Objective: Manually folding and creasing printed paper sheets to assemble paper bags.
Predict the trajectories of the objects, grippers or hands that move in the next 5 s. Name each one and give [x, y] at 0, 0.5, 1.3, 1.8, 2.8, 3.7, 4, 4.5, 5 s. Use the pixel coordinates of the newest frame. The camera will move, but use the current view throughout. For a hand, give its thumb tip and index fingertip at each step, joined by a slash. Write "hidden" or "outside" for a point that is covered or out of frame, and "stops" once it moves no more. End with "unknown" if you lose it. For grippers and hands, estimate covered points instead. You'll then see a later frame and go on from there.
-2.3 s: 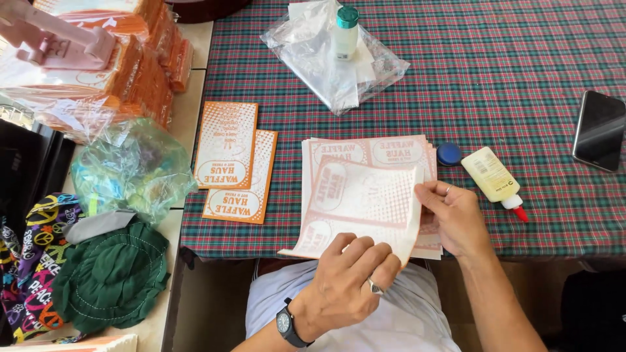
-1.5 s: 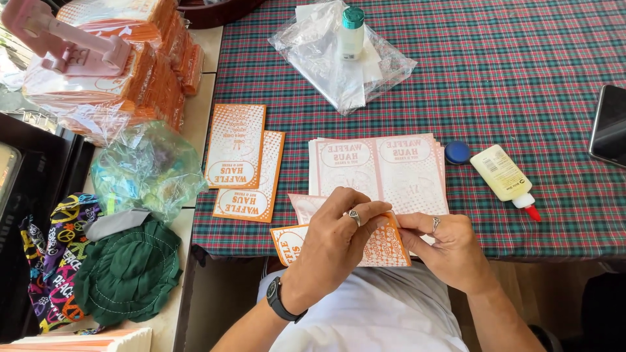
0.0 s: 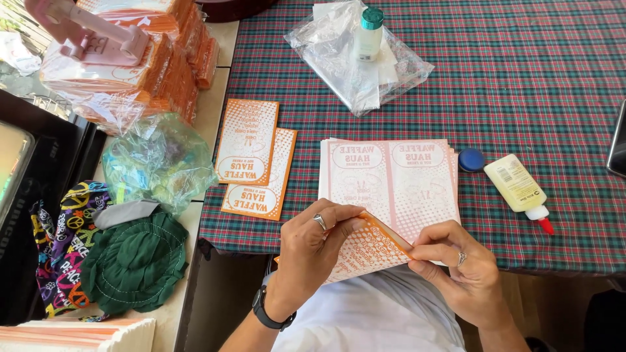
orange printed waffle paper bag: [364, 246] [369, 245] [382, 187] stops
round blue cap: [471, 159] [471, 159] [471, 159] [471, 159] [471, 159] [434, 232] [409, 236] [405, 158] [382, 222]
left hand: [358, 219]/[360, 209] [357, 219]/[359, 216] [359, 237]/[364, 234] [360, 245]/[358, 241] [358, 236]/[359, 240] [357, 237]/[358, 243] [359, 241]/[400, 240] [359, 236]/[399, 236] [360, 236]/[370, 205]
right hand: [412, 262]/[411, 258] [410, 266]/[414, 239] [414, 240]/[416, 232] [409, 244]/[403, 244] [455, 182]/[458, 176] [433, 242]/[428, 227] [403, 246]/[406, 229] [394, 163]/[402, 150] [371, 234]/[376, 216]

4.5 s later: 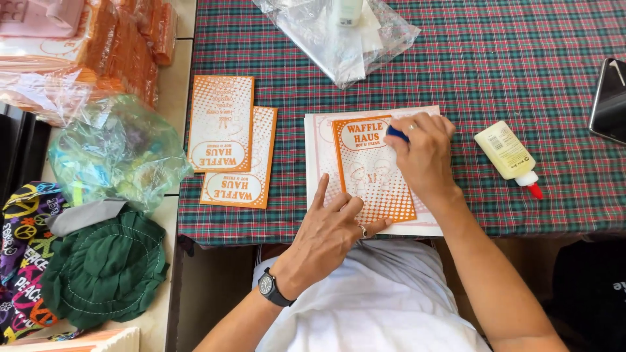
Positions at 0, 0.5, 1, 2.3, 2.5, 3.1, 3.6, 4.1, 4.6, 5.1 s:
orange printed waffle paper bag: [374, 171] [371, 170] [372, 172] [369, 171] [371, 172] [365, 238] [240, 128] [255, 155] [254, 152] [248, 144]
round blue cap: [396, 133] [380, 203] [398, 216] [403, 213] [471, 199] [485, 187] stops
left hand: [353, 219]/[395, 216] [354, 219]/[363, 186] [337, 218]/[374, 208] [340, 220]/[357, 219] [344, 225]/[354, 227] [303, 267]/[326, 254] [266, 95]/[197, 56] [280, 133]/[224, 82] [276, 118]/[247, 89] [257, 221]/[248, 263]
right hand: [383, 140]/[392, 125] [366, 217]/[371, 197] [390, 223]/[393, 208] [399, 225]/[395, 211] [463, 210]/[468, 195] [471, 190]/[487, 177] [473, 188]/[488, 175] [438, 206]/[451, 177] [418, 229]/[430, 192] [553, 239]/[538, 240]

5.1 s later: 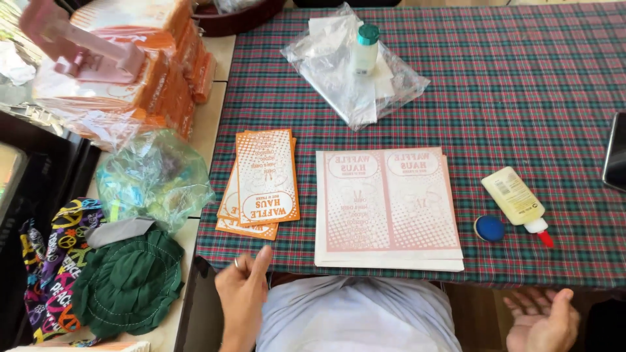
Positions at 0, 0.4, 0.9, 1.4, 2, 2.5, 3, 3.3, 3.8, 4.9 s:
left hand: [267, 247]/[256, 286] [240, 250]/[244, 235] [245, 245]/[245, 234] [252, 252]/[258, 254] [329, 212]/[312, 202] [358, 254]/[315, 193] [341, 269]/[322, 205] [334, 263]/[321, 225] [339, 262]/[330, 244] [363, 271]/[363, 223]
right hand: [568, 288]/[554, 288] [550, 262]/[550, 241] [547, 265]/[551, 246] [542, 273]/[535, 291] [446, 227]/[464, 208] [439, 257]/[469, 204] [437, 278]/[457, 216] [445, 278]/[457, 241] [442, 274]/[452, 245] [384, 190]/[391, 147]

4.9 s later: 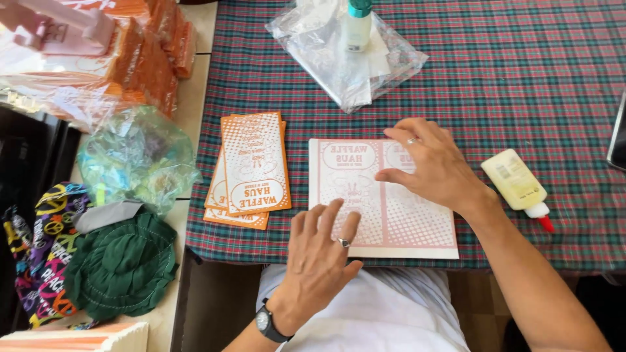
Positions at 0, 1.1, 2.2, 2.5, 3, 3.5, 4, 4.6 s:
left hand: [357, 260]/[356, 213] [346, 187]/[312, 181] [367, 249]/[362, 215] [368, 251]/[362, 214] [366, 245]/[359, 230] [377, 246]/[360, 231] [328, 260]/[312, 218] [332, 254]/[317, 241]
right hand: [379, 177]/[386, 132] [422, 194]/[444, 160] [352, 173]/[362, 140] [350, 171]/[362, 143] [401, 231]/[404, 213] [414, 254]/[418, 245] [440, 267]/[451, 240] [439, 262]/[447, 241]

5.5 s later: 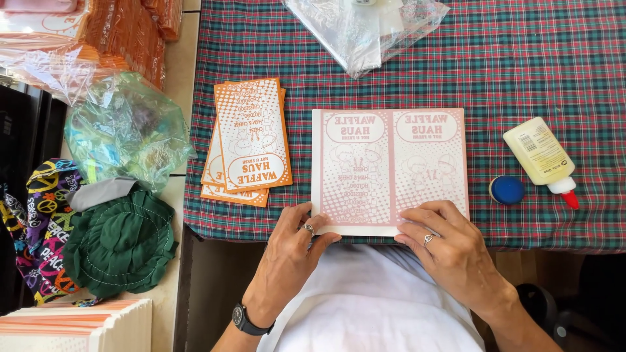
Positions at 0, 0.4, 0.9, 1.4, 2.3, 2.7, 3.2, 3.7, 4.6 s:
left hand: [335, 235]/[322, 220] [336, 237]/[322, 220] [336, 234]/[321, 222] [334, 229]/[322, 220] [329, 227]/[322, 215] [329, 236]/[315, 214] [320, 227]/[312, 225] [324, 217]/[318, 222] [324, 214]/[316, 222]
right hand: [397, 234]/[399, 222] [396, 233]/[400, 225] [395, 231]/[399, 223] [396, 230]/[399, 225] [381, 231]/[384, 229] [383, 226]/[384, 228] [382, 221]/[392, 226] [382, 221]/[393, 219] [386, 214]/[389, 220]

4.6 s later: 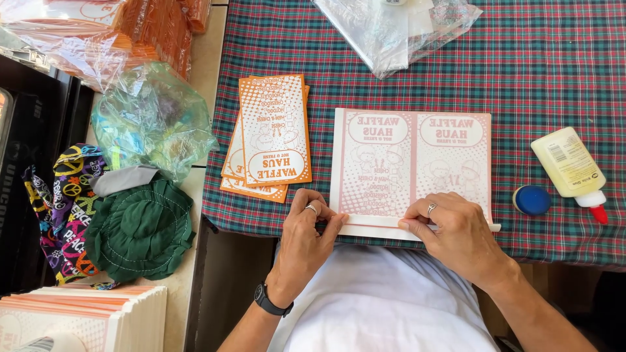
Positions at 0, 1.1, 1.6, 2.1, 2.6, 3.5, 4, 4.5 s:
left hand: [342, 214]/[333, 222] [384, 262]/[384, 221] [387, 271]/[396, 222] [391, 280]/[416, 224] [394, 278]/[431, 228] [391, 278]/[431, 225] [389, 273]/[433, 224] [372, 239]/[435, 224]
right hand: [405, 218]/[408, 225] [403, 228]/[416, 221] [428, 229]/[432, 221] [428, 229]/[446, 224] [449, 233]/[453, 223] [466, 232]/[471, 222] [477, 229]/[484, 213] [519, 212]/[537, 203]

